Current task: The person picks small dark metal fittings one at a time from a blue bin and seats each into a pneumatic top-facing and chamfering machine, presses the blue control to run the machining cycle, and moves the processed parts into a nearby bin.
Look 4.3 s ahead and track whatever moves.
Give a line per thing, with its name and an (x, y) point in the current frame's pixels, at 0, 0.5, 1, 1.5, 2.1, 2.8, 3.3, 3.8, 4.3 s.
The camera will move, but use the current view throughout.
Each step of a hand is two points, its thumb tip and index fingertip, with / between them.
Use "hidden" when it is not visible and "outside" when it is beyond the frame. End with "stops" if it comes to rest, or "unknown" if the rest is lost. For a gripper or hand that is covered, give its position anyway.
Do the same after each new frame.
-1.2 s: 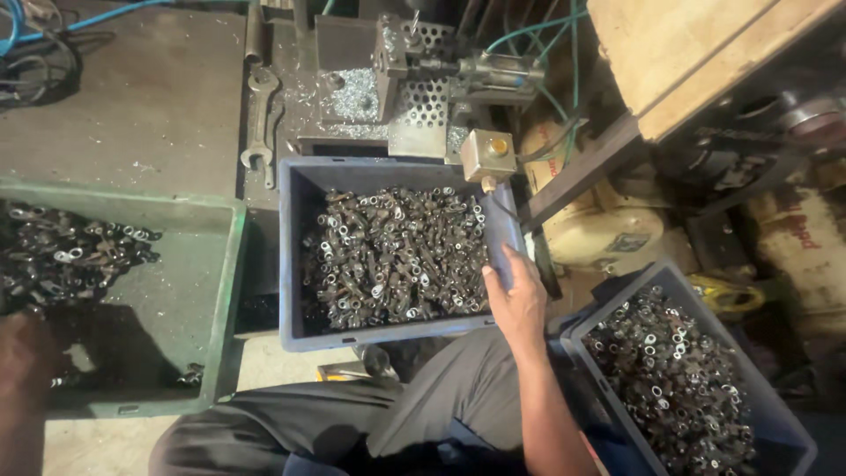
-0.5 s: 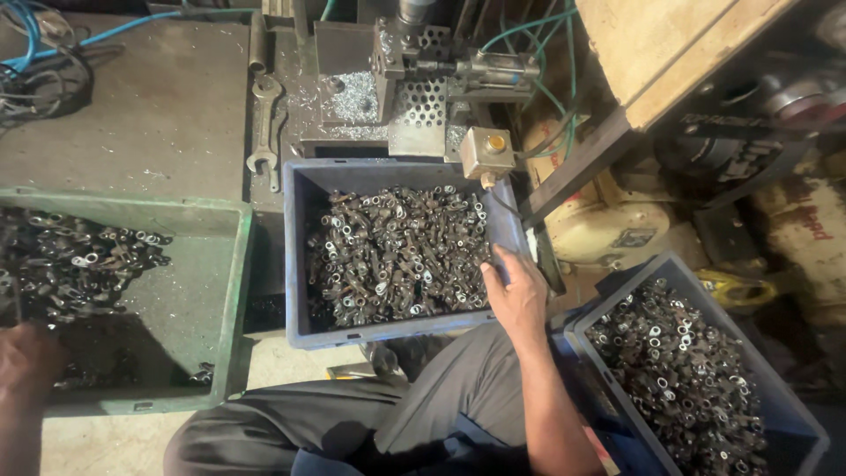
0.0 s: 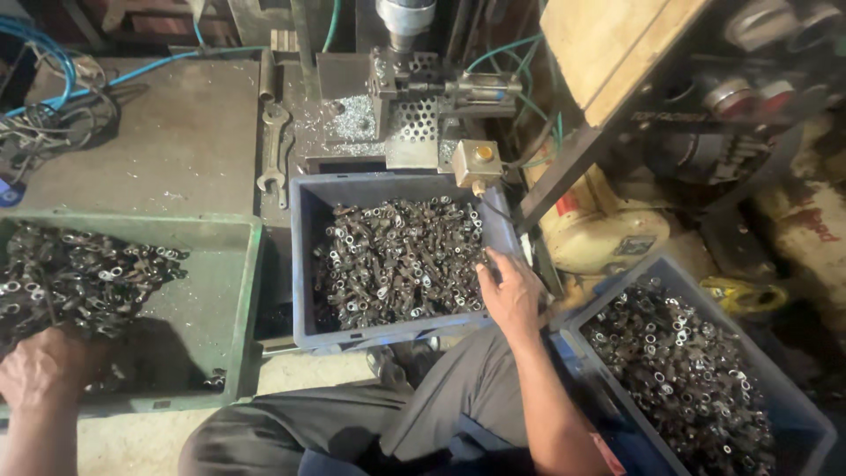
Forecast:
thin metal file with blue handle: (54, 321) (353, 254) (371, 247) (366, 248) (367, 244) (356, 243) (359, 243) (358, 259) (344, 278)
small dark metal fitting: hidden (394, 281) (398, 276) (403, 265) (409, 260) (419, 251) (418, 250) (404, 257) (386, 284)
left hand: (118, 332)/(80, 335) (390, 294)/(371, 281) (396, 291)/(386, 276) (393, 287)/(381, 272) (388, 283)/(379, 271) (376, 279)/(369, 251) (374, 280)/(357, 239) (364, 282)/(357, 255) (356, 295)/(349, 275)
right hand: (481, 266)/(489, 249) (406, 293)/(405, 267) (394, 283)/(393, 272) (412, 255)/(412, 250) (405, 257)/(410, 251) (408, 249)/(410, 243) (415, 258)/(418, 239) (398, 267)/(406, 247) (387, 295)/(390, 276)

